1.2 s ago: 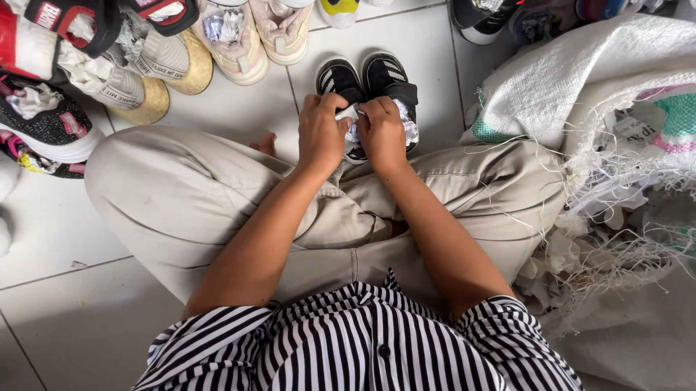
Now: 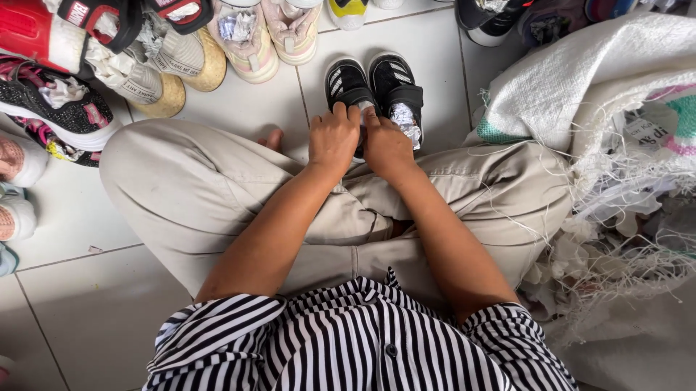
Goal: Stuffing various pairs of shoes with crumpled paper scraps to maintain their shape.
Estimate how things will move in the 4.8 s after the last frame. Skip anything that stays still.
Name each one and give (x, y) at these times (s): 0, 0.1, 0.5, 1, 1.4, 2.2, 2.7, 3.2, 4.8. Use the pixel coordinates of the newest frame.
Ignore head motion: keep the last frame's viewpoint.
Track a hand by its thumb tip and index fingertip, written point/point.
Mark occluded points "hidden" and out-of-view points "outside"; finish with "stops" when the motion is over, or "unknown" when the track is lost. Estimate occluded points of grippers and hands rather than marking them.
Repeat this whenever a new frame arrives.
crumpled bluish-white paper wad: (363, 117) (362, 120) (361, 122) (357, 121) (358, 121) (364, 114) (364, 114) (365, 119) (349, 120)
left hand: (345, 113)/(347, 119) (347, 120)/(349, 116) (345, 128)/(349, 123) (350, 130)/(346, 113) (346, 120)/(348, 116) (344, 123)/(351, 115) (346, 130)/(348, 112) (354, 137)/(356, 111) (328, 121)/(329, 87)
right hand: (369, 134)/(369, 111) (370, 138)/(367, 116) (366, 138)/(368, 131) (369, 132)/(365, 110) (379, 136)/(366, 107) (362, 162)/(365, 131) (366, 158)/(357, 143) (370, 138)/(371, 117) (457, 157)/(455, 134)

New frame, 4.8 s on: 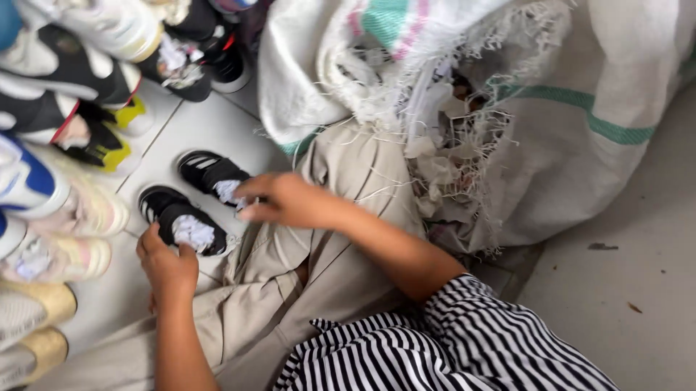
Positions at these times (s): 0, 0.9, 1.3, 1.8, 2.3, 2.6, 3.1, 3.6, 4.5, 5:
white paper scrap: hidden hidden (440, 118) (261, 240) (261, 270) (268, 269) (284, 291) (240, 244) (242, 248) (249, 220)
crumpled grey printed paper strip: hidden hidden (480, 90) (315, 171) (246, 213) (247, 206) (252, 136) (212, 173) (221, 187) (225, 178)
left hand: (178, 245)/(152, 223) (401, 105)/(417, 91) (444, 111)/(440, 93) (256, 233)/(252, 220) (255, 256)/(249, 248) (260, 252)/(262, 245) (276, 273)/(272, 268) (222, 241)/(212, 233) (233, 245)/(221, 224) (240, 228)/(236, 199)
right hand: (243, 213)/(232, 195) (455, 87)/(453, 87) (482, 106)/(484, 78) (328, 171)/(321, 163) (251, 192)/(248, 190) (243, 183)/(241, 185) (246, 134)/(238, 131) (212, 151)/(204, 136) (228, 180)/(222, 173) (243, 185)/(233, 173)

